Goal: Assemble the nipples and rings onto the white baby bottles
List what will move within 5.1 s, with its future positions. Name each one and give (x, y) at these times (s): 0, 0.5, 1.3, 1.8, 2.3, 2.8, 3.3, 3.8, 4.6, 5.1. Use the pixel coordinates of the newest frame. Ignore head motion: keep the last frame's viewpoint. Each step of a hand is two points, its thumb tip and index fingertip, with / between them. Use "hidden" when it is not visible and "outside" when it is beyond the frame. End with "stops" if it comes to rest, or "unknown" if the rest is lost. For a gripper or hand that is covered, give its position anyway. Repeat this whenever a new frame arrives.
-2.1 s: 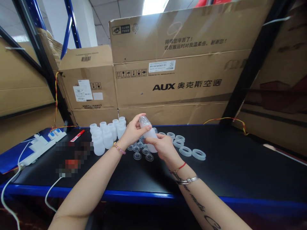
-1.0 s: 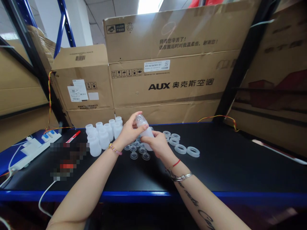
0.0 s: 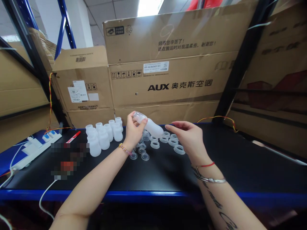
white baby bottle with clear cap: (149, 126) (126, 121) (122, 125) (122, 125) (120, 121) stops
clear silicone nipple: (126, 148) (126, 148) (126, 148) (126, 148) (127, 147) (128, 146) (128, 147) (136, 134) (140, 133) (141, 133)
translucent screw ring: (155, 144) (155, 144) (155, 144) (155, 144) (155, 144) (154, 145) (155, 145) (157, 133) (147, 134) (143, 134)
left hand: (146, 119)/(136, 112) (128, 117)/(122, 107) (124, 124)/(120, 113) (124, 121)/(120, 113) (129, 142)/(129, 138) (128, 150)/(127, 148) (128, 146)/(127, 145) (137, 134)/(134, 135) (147, 133)/(142, 133) (143, 131)/(141, 134)
right hand: (166, 126)/(171, 124) (165, 131)/(167, 130) (158, 137)/(158, 139) (151, 143)/(151, 145) (151, 143)/(151, 143) (156, 142)/(159, 138) (154, 146)/(155, 145) (154, 132)/(155, 135) (149, 129)/(148, 133) (145, 129)/(145, 136)

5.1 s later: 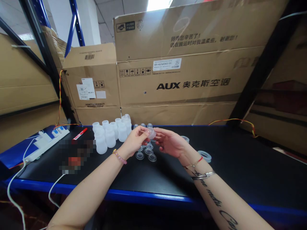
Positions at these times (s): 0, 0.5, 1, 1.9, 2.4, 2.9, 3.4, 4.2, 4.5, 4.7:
left hand: (152, 131)/(149, 133) (147, 133)/(142, 130) (150, 135)/(151, 134) (146, 135)/(149, 136) (147, 133)/(148, 133) (144, 131)/(146, 133) (146, 135)/(150, 131) (148, 134)/(149, 133) (147, 134)/(149, 135) (146, 135)/(148, 137)
right hand: (154, 129)/(153, 136) (148, 130)/(151, 136) (145, 136)/(148, 137) (149, 135)/(149, 141) (147, 134)/(150, 140) (145, 134)/(144, 134) (147, 133)/(147, 134) (148, 134)/(148, 135) (149, 135)/(148, 139) (150, 136)/(149, 142)

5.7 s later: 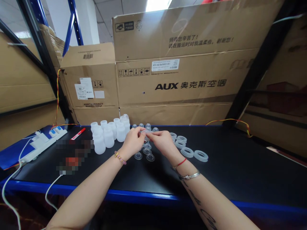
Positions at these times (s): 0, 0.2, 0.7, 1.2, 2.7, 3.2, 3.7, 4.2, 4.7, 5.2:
clear silicone nipple: (145, 132) (146, 132) (145, 131) (144, 132) (145, 132) (144, 131) (145, 131) (140, 130) (148, 132) (152, 131)
translucent screw ring: (145, 132) (146, 133) (145, 131) (144, 132) (145, 133) (144, 132) (145, 131) (140, 131) (148, 133) (152, 131)
left hand: (145, 132)/(147, 132) (143, 133)/(146, 135) (144, 132)/(146, 133) (142, 132)/(148, 131) (143, 134)/(147, 130) (140, 130)/(144, 127) (143, 131)/(147, 127) (141, 130)/(142, 126) (146, 133)/(147, 132) (128, 127)/(122, 117)
right hand: (146, 133)/(146, 138) (147, 134)/(146, 139) (147, 132)/(146, 136) (145, 133)/(146, 135) (148, 136)/(147, 140) (145, 132)/(147, 133) (145, 132)/(146, 132) (145, 129)/(147, 135) (146, 126)/(148, 136) (152, 125)/(151, 134)

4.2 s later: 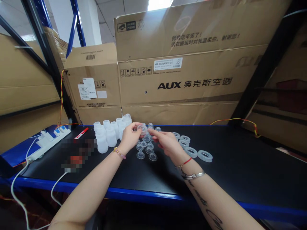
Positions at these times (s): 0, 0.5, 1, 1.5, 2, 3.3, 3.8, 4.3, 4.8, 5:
white baby bottle: (122, 129) (122, 129) (123, 128) (126, 127) (133, 128) (145, 136) (143, 141) (146, 137) stops
clear silicone nipple: (142, 130) (151, 132) (154, 131) (155, 131) (155, 131) hidden hidden hidden hidden hidden
translucent screw ring: (142, 130) (151, 133) (154, 131) stops
left hand: (143, 129)/(144, 126) (148, 132)/(149, 131) (130, 126)/(124, 117) (130, 129)/(125, 123) (137, 133)/(136, 126) (152, 144)/(150, 129) (154, 141)/(151, 137) (152, 142)/(147, 132) (149, 145)/(145, 134) (152, 146)/(143, 138)
right hand: (147, 129)/(149, 134) (149, 126)/(150, 136) (154, 125)/(153, 134) (154, 124)/(153, 134) (153, 125)/(153, 134) (149, 129)/(153, 133) stops

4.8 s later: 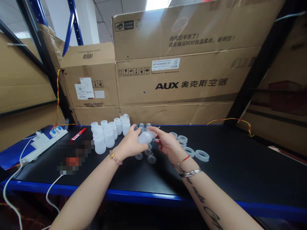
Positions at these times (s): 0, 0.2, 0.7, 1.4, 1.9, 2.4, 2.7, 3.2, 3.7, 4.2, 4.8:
clear silicone nipple: hidden hidden (159, 127) (159, 126) (160, 127) (162, 125) (163, 127) (162, 126) (160, 120) stops
translucent screw ring: (152, 132) (152, 132) (152, 131) (152, 131) (153, 132) (156, 132) (156, 131) (157, 131) (156, 124) stops
left hand: (147, 145)/(144, 134) (150, 147)/(141, 138) (149, 144)/(146, 132) (150, 142)/(149, 137) (149, 144)/(146, 134) (153, 140)/(153, 143) (145, 143)/(149, 129) (153, 137)/(153, 141) (138, 128)/(152, 138) (143, 130)/(148, 135) (141, 129)/(152, 136)
right hand: (148, 127)/(152, 132) (148, 127)/(151, 132) (149, 125)/(153, 132) (148, 124)/(156, 133) (149, 125)/(154, 134) (153, 122)/(160, 132) (152, 124)/(158, 133) (154, 121)/(162, 132) (163, 114)/(162, 128) (157, 120)/(167, 131) (159, 116)/(162, 127)

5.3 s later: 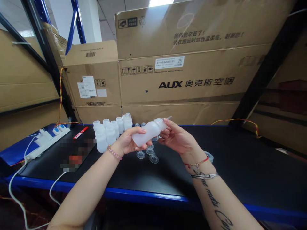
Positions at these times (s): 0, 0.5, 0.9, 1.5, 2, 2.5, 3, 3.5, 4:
white baby bottle: (146, 134) (149, 132) (147, 133) (150, 134) (149, 131) (151, 136) (151, 135) (157, 135) (167, 132)
clear silicone nipple: (167, 119) (164, 120) (163, 118) (164, 120) (163, 119) (163, 121) (163, 122) (161, 115) (164, 113)
translucent screw ring: (161, 124) (159, 125) (158, 123) (159, 125) (158, 125) (159, 127) (159, 128) (159, 122) (166, 120)
left hand: (145, 131)/(153, 136) (152, 139)/(150, 131) (150, 131)/(153, 135) (152, 133)/(154, 136) (156, 138)/(152, 134) (159, 142)/(156, 140) (156, 142)/(153, 135) (154, 138)/(159, 134) (148, 134)/(149, 129)
right hand: (162, 117)/(170, 130) (158, 118)/(169, 130) (162, 114)/(165, 130) (158, 119)/(166, 130) (156, 119)/(167, 130) (155, 123)/(162, 130) (152, 124)/(154, 128) (148, 131)/(151, 130) (158, 131)/(161, 129)

